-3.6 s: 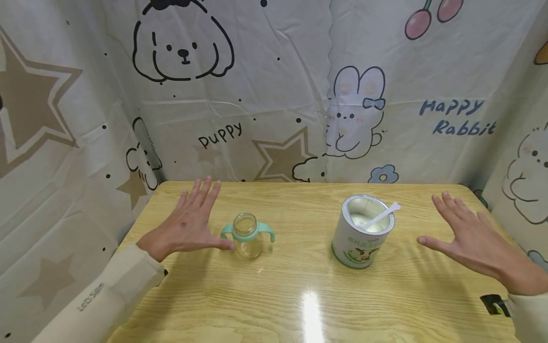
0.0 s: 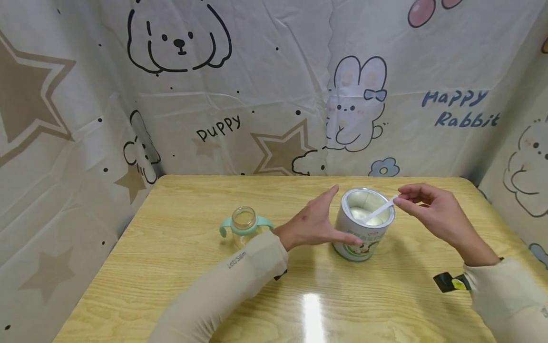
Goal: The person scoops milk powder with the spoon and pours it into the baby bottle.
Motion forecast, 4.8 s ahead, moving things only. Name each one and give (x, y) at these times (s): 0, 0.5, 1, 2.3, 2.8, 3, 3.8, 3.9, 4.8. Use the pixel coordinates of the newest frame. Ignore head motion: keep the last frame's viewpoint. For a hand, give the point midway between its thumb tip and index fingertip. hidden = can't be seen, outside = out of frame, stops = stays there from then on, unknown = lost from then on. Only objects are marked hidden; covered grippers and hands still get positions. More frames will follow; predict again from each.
white plastic measuring spoon: (380, 210) (379, 210) (376, 213) (381, 204) (381, 203) (382, 203) (384, 193) (383, 193) (360, 186)
left hand: (346, 209) (357, 208) (363, 207) (360, 207) (360, 207) (359, 207) (343, 201) (339, 200) (303, 187)
right hand: (394, 195) (390, 199) (387, 200) (402, 197) (403, 198) (403, 197) (409, 188) (409, 187) (383, 181)

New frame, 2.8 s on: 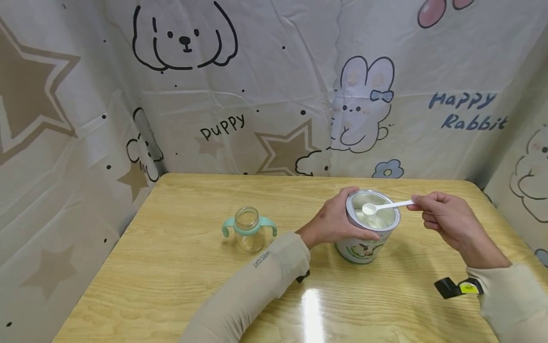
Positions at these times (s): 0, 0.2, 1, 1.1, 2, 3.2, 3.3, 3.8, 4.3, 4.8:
white plastic measuring spoon: (387, 206) (388, 205) (390, 196) (389, 195) (366, 188) (326, 189) (322, 189) (304, 187) (288, 193) (272, 200)
left hand: (365, 209) (364, 209) (348, 202) (345, 201) (308, 188) (264, 198) (262, 201) (254, 211) (253, 219) (255, 220)
right hand: (409, 200) (410, 199) (416, 191) (416, 190) (389, 184) (349, 182) (347, 182) (328, 181) (311, 186) (295, 194)

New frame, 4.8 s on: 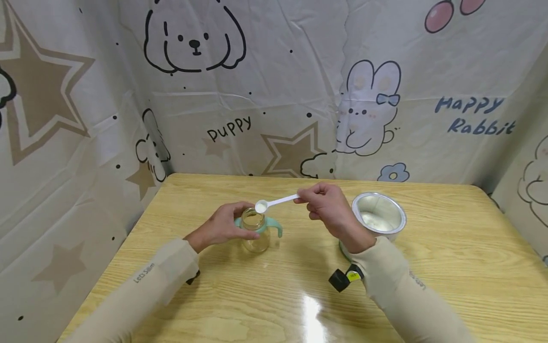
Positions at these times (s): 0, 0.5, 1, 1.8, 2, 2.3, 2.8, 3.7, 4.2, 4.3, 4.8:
white plastic measuring spoon: (278, 201) (270, 209) (268, 211) (270, 211) (271, 211) (270, 209) (271, 202) (292, 193) (317, 190) (321, 191) (340, 186)
left hand: (260, 221) (260, 222) (260, 223) (259, 223) (260, 223) (259, 223) (259, 223) (264, 205) (277, 202) (279, 202) (292, 201)
right hand: (300, 195) (288, 200) (286, 204) (288, 205) (288, 205) (288, 205) (292, 198) (312, 187) (337, 185) (342, 185) (362, 182)

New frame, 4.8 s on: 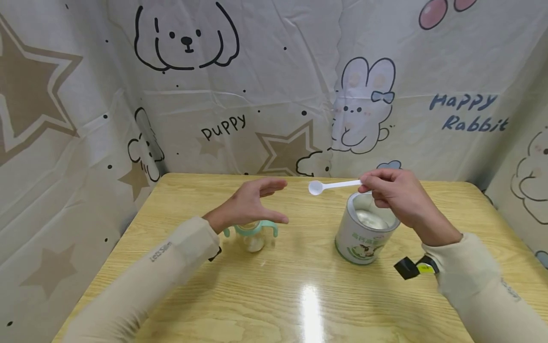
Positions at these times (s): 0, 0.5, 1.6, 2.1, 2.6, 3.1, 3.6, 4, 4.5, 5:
white plastic measuring spoon: (335, 185) (348, 188) (381, 192) (388, 195) (391, 200) (391, 207) (383, 212) (373, 212) (374, 211) (381, 205)
left hand: (287, 200) (299, 201) (321, 204) (337, 208) (347, 210) (357, 212) (363, 213) stops
right hand: (357, 181) (371, 184) (402, 187) (410, 190) (412, 193) (406, 195) (391, 198) (378, 202) (383, 200) (401, 197)

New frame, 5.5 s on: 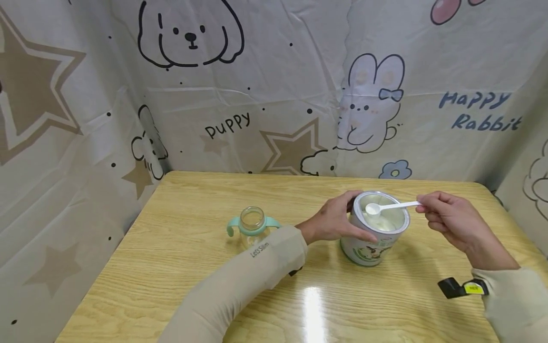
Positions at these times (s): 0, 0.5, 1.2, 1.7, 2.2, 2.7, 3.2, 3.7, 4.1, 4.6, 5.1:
white plastic measuring spoon: (392, 207) (396, 202) (397, 196) (394, 194) (389, 190) (378, 187) (367, 185) (354, 184) (342, 185) (331, 184) (319, 185)
left hand: (369, 214) (367, 213) (353, 206) (345, 204) (336, 201) (325, 197) (314, 192) (298, 190) (288, 189) (277, 193) (267, 201)
right hand: (413, 199) (417, 195) (419, 187) (416, 185) (411, 182) (402, 179) (389, 176) (377, 176) (363, 175) (353, 175) (340, 177)

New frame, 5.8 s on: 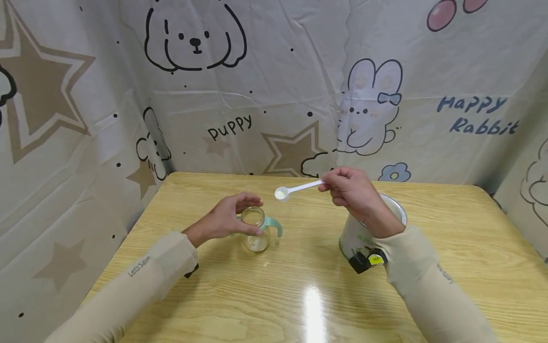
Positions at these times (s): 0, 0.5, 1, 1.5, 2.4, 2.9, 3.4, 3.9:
white plastic measuring spoon: (299, 188) (284, 191) (275, 199) (269, 208) (268, 212) (268, 208) (274, 205) (298, 194)
left hand: (261, 214) (260, 218) (258, 218) (259, 218) (259, 218) (260, 219) (263, 214) (269, 206)
right hand: (320, 179) (306, 183) (296, 192) (288, 202) (286, 209) (287, 202) (295, 197) (320, 187)

